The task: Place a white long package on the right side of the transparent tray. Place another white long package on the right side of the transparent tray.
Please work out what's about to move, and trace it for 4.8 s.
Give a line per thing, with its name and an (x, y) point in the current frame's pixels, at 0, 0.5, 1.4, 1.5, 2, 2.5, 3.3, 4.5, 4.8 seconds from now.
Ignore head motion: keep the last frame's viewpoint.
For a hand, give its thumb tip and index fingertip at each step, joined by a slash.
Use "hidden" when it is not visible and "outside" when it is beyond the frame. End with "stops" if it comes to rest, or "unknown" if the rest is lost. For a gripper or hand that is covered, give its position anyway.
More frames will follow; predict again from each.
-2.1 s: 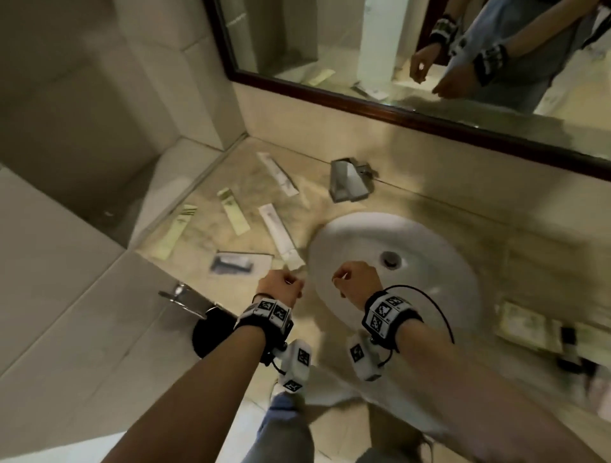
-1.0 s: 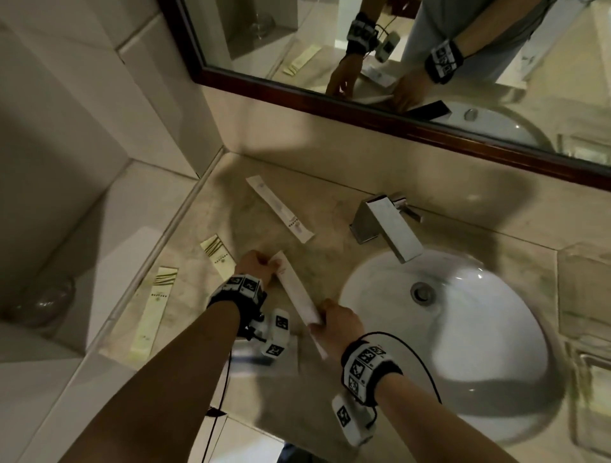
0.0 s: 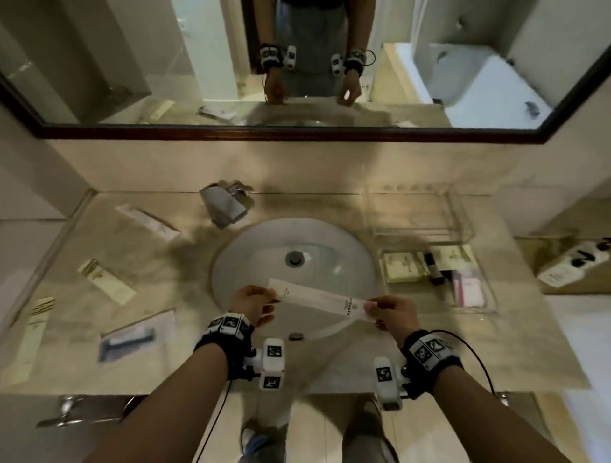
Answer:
long white package: (320, 300) (438, 288) (436, 287) (435, 290) (435, 290) (435, 290) (435, 290) (435, 290) hidden
long white package: (148, 221) (148, 221) (148, 221) (148, 221) (148, 221) (148, 221) (149, 221) (312, 284) (401, 290)
left hand: (273, 293)/(271, 296) (402, 291)/(399, 295) (399, 284)/(393, 288) (393, 284)/(387, 291) (254, 283)/(246, 293) (99, 256)/(87, 263) (118, 196)/(118, 208) (261, 284)/(253, 280) (357, 296)/(356, 295)
right hand: (367, 308)/(367, 307) (482, 278)/(483, 283) (478, 278)/(483, 276) (474, 278)/(481, 274) (320, 262)/(320, 261) (177, 246)/(180, 247) (177, 233)/(172, 238) (363, 289)/(359, 296) (455, 286)/(456, 299)

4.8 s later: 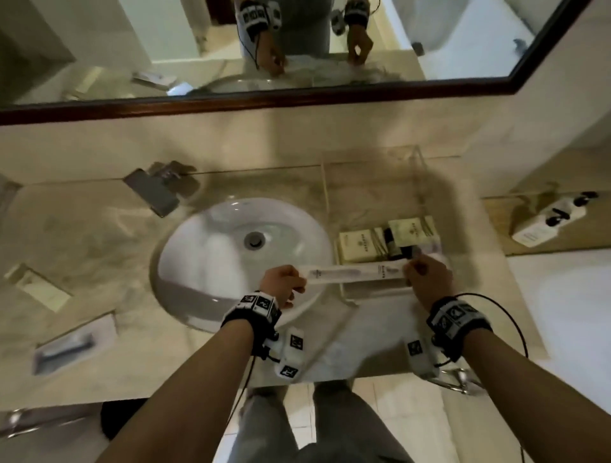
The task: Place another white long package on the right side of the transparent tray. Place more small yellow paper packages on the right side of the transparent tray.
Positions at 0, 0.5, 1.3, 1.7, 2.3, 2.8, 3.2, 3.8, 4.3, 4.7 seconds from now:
long white package: (353, 273) (400, 265) (387, 269) stops
small yellow paper package: (38, 287) (38, 287) (38, 287) (38, 287) (18, 282) (31, 289) (51, 310) (224, 331) (391, 302) (390, 279)
left hand: (303, 286)/(299, 285) (352, 273)/(347, 276) (243, 275)/(237, 286) (60, 345)/(54, 352) outside (5, 280)/(2, 279) (18, 315)/(23, 315) (196, 328)/(192, 331) (352, 294)/(347, 298) (347, 274)/(340, 276)
right hand: (409, 265)/(410, 280) (446, 255)/(447, 261) (295, 239)/(297, 243) (120, 294)/(124, 299) (33, 299)/(50, 290) (47, 297)/(54, 297) (77, 307)/(88, 306) (260, 325)/(263, 329) (427, 299)/(430, 308) (420, 274)/(420, 279)

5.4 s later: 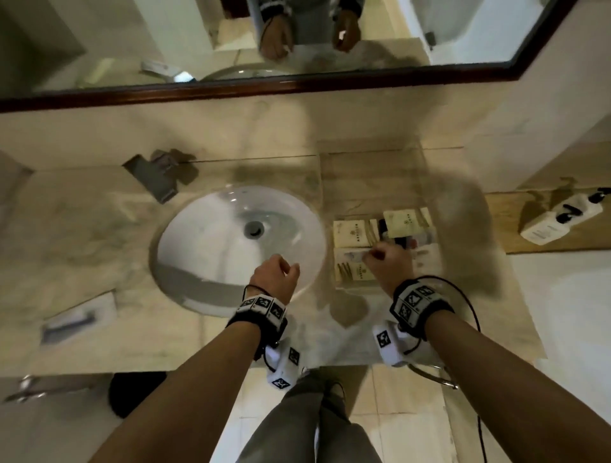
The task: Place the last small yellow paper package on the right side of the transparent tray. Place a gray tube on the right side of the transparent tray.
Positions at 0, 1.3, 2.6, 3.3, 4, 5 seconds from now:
small yellow paper package: hidden outside (237, 294) (378, 271) (368, 273) (368, 273)
gray tube in translucent wrapper: (77, 321) (77, 321) (77, 321) (77, 321) (77, 321) (92, 315)
left hand: (297, 264)/(288, 273) outside (200, 297)/(201, 298) (341, 266)/(336, 272) (299, 267)/(288, 278) (74, 330)/(73, 305)
right hand: (363, 254)/(369, 263) outside (273, 295)/(280, 295) (414, 266)/(417, 267) (366, 250)/(367, 250) (88, 308)/(102, 296)

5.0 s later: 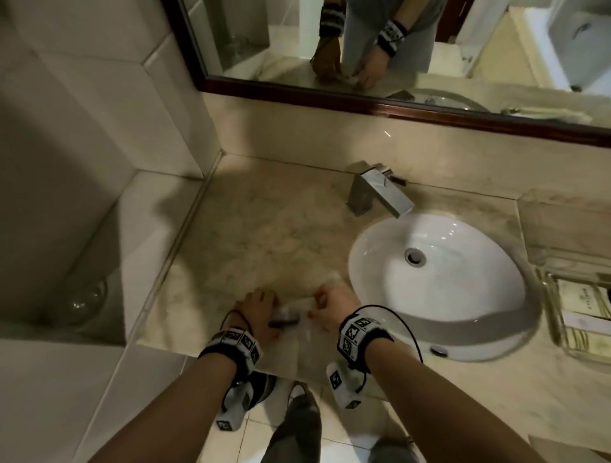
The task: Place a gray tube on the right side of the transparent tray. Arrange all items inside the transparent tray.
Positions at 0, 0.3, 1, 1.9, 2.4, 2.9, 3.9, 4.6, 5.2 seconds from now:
gray tube in translucent wrapper: (292, 317) (304, 319) (509, 355) outside outside outside outside outside hidden
left hand: (282, 330)/(274, 302) (295, 331)/(286, 314) (498, 358)/(500, 357) outside/(594, 320) outside/(605, 323) outside outside outside outside/(610, 305)
right hand: (309, 313)/(315, 302) (316, 315)/(319, 315) (550, 356)/(559, 366) outside outside outside outside outside outside

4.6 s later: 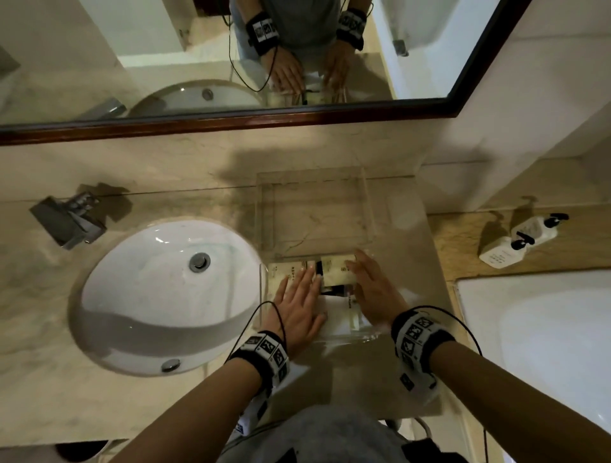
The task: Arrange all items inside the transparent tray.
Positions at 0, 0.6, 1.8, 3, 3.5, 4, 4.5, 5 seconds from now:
small yellow paper package: hidden hidden hidden hidden hidden hidden (329, 322) (326, 305)
gray tube in translucent wrapper: (334, 315) hidden hidden hidden hidden (315, 317) (305, 313) (299, 295)
transparent tray: (323, 300) (323, 300) (323, 300) (323, 300) (323, 300) (323, 300) (321, 299) (321, 284)
left hand: (324, 310)/(318, 272) (327, 312)/(311, 277) (320, 305)/(316, 273) (323, 303)/(319, 274) (318, 301)/(317, 279) (300, 293)/(295, 269) (260, 283)/(263, 292) (257, 266)/(261, 272)
right hand: (354, 280)/(348, 264) (326, 300)/(329, 277) (325, 301)/(326, 272) (324, 296)/(320, 278) (334, 295)/(333, 281) (348, 283)/(346, 265) (377, 282)/(379, 285) (377, 272)/(377, 271)

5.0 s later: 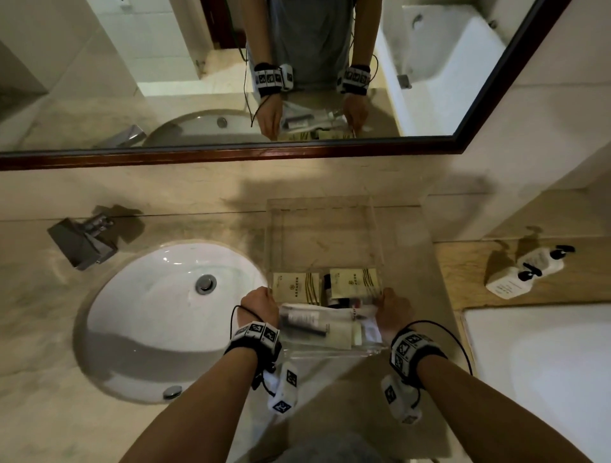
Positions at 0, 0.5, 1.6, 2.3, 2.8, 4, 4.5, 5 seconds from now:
small yellow paper package: (334, 335) (332, 325) (334, 314) (334, 284) (334, 281) (333, 264) (333, 257) (332, 251)
gray tube in translucent wrapper: (307, 324) (306, 314) (305, 307) (304, 279) (303, 274) (303, 257) (303, 250) (302, 244)
transparent tray: (328, 312) (327, 303) (324, 296) (323, 266) (322, 263) (322, 246) (322, 239) (322, 232)
left hand: (265, 292)/(269, 298) (268, 280)/(268, 288) (267, 309)/(274, 319) (301, 289)/(267, 286) (303, 289)/(266, 280) (285, 278)/(272, 273) unknown
right hand: (386, 302)/(384, 301) (382, 294)/(382, 293) (381, 297)/(379, 308) (346, 283)/(375, 281) (335, 288)/(386, 272) (353, 272)/(379, 266) unknown

